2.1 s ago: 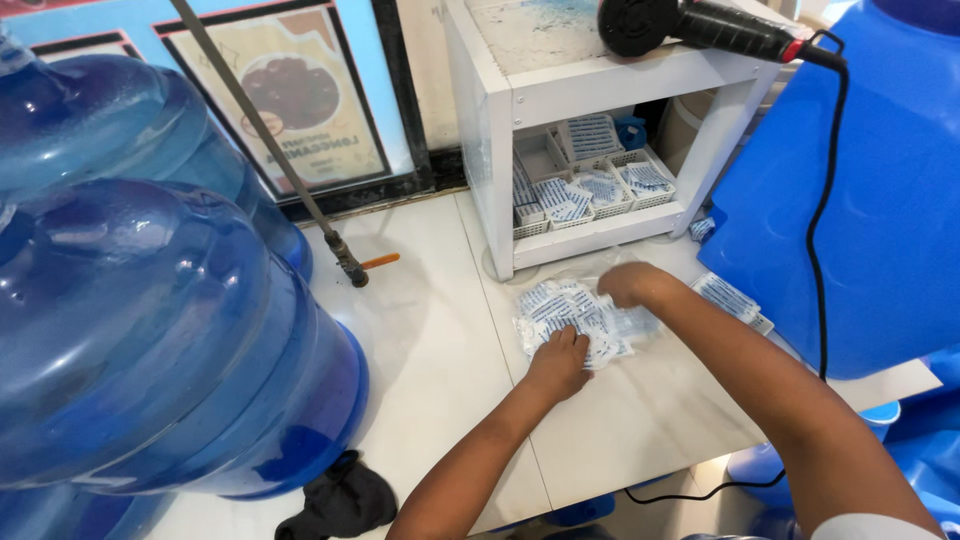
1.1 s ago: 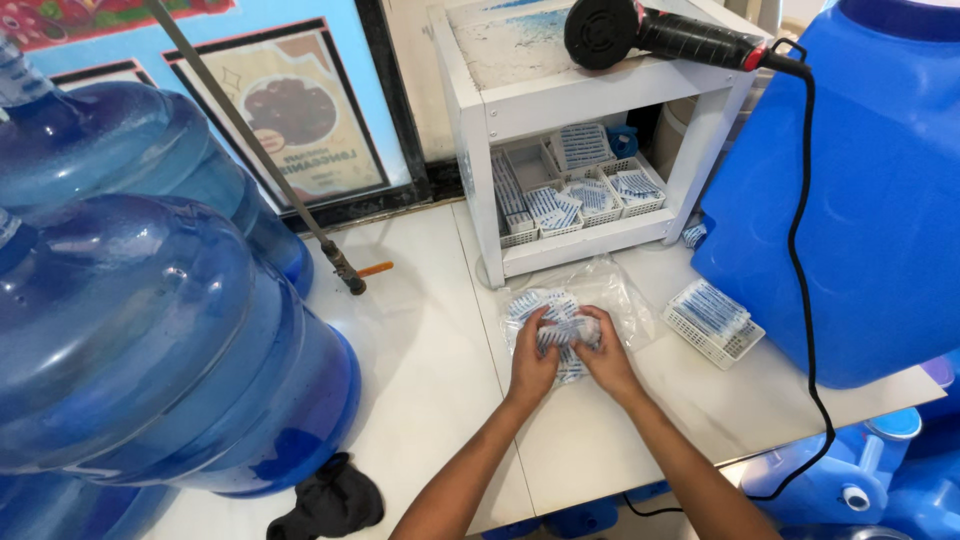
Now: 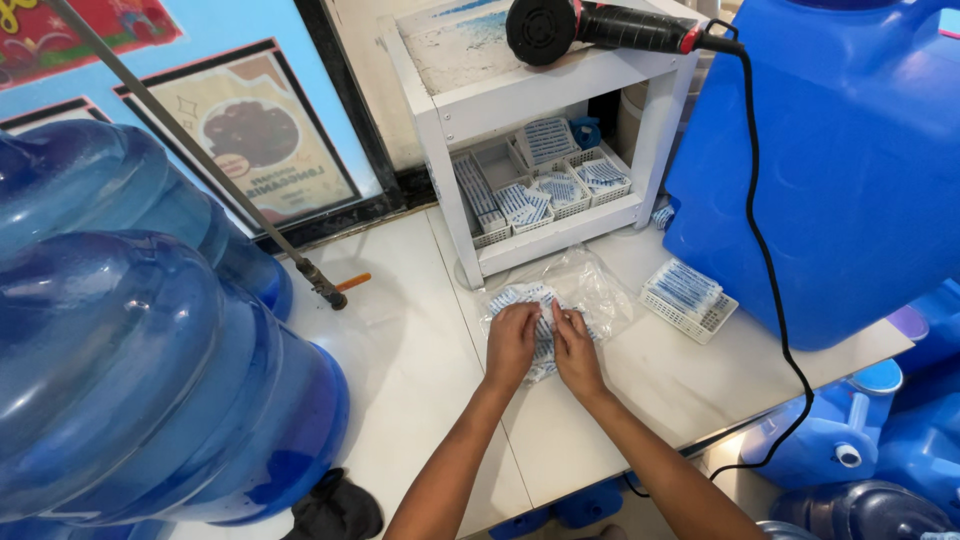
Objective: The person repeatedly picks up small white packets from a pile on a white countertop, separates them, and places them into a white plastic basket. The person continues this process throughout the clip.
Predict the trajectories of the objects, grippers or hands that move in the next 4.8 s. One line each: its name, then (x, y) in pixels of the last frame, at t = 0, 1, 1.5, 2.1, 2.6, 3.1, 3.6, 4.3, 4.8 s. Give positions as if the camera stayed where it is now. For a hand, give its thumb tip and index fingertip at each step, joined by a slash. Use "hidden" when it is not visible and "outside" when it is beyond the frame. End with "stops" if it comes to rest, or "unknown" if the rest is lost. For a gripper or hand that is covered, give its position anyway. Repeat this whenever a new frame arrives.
left hand: (537, 314)/(537, 309) (529, 328)/(532, 297) (529, 320)/(534, 307) (536, 325)/(544, 290) (534, 316)/(538, 296) (527, 322)/(540, 293) (528, 331)/(539, 301) stops
right hand: (555, 329)/(553, 297) (567, 340)/(563, 298) (576, 308)/(569, 300) (563, 330)/(578, 293) (575, 307)/(572, 307) (558, 328)/(547, 307) (564, 336)/(569, 299) (561, 323)/(570, 293) (561, 328)/(563, 302)

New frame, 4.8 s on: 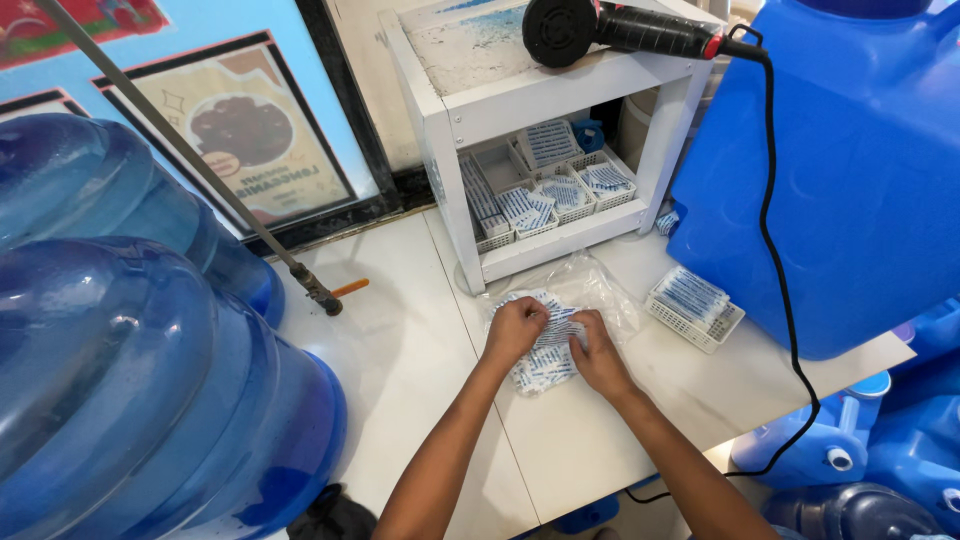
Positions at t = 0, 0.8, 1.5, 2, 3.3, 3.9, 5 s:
left hand: (544, 315)/(544, 314) (543, 323)/(544, 322) (538, 341)/(555, 312) (548, 336)/(549, 300) (544, 328)/(535, 289) (545, 338)/(552, 295) (541, 305)/(549, 295)
right hand: (570, 338)/(572, 312) (564, 336)/(573, 313) (570, 326)/(564, 317) (574, 347)/(575, 302) (598, 287)/(595, 285) (571, 340)/(573, 315) (572, 331)/(568, 310)

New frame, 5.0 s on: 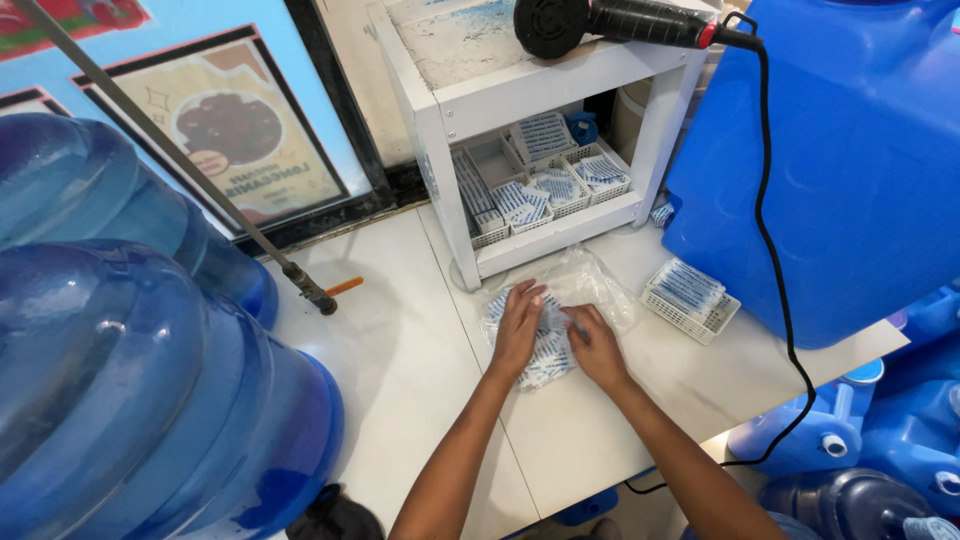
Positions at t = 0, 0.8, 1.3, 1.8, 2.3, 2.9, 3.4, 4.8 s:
small stack of white and blue packets: hidden (563, 297) (556, 303) (552, 312) (552, 329) (551, 326) (555, 327) (561, 328)
left hand: (538, 299)/(545, 290) (538, 291)/(543, 294) (519, 273)/(516, 255) (534, 315)/(534, 299) (534, 340)/(549, 299) (532, 334)/(540, 297) (538, 343)/(558, 304) (539, 339)/(552, 306)
right hand: (569, 325)/(565, 304) (570, 311)/(574, 293) (563, 312)/(566, 291) (562, 315)/(561, 293) (561, 339)/(552, 310) (565, 337)/(559, 299) (566, 339)/(562, 302) (572, 342)/(564, 326)

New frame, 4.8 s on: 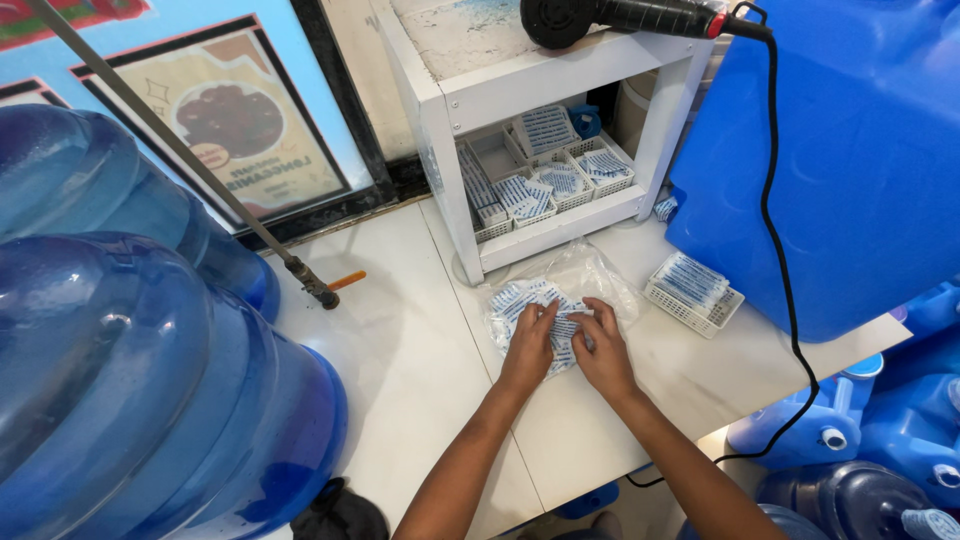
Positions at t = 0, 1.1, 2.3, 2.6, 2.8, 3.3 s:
small stack of white and blue packets: (566, 322) (568, 317) (568, 305) (583, 298) (587, 298) (602, 292)
left hand: (544, 333)/(557, 300) (547, 340)/(564, 303) (522, 290)/(537, 266) (559, 299)/(556, 293) (561, 297)/(559, 300) (525, 263)/(523, 264)
right hand: (577, 336)/(569, 320) (571, 324)/(568, 319) (578, 317)/(579, 299) (592, 316)/(595, 294) (593, 315)/(598, 294) (605, 310)/(612, 285)

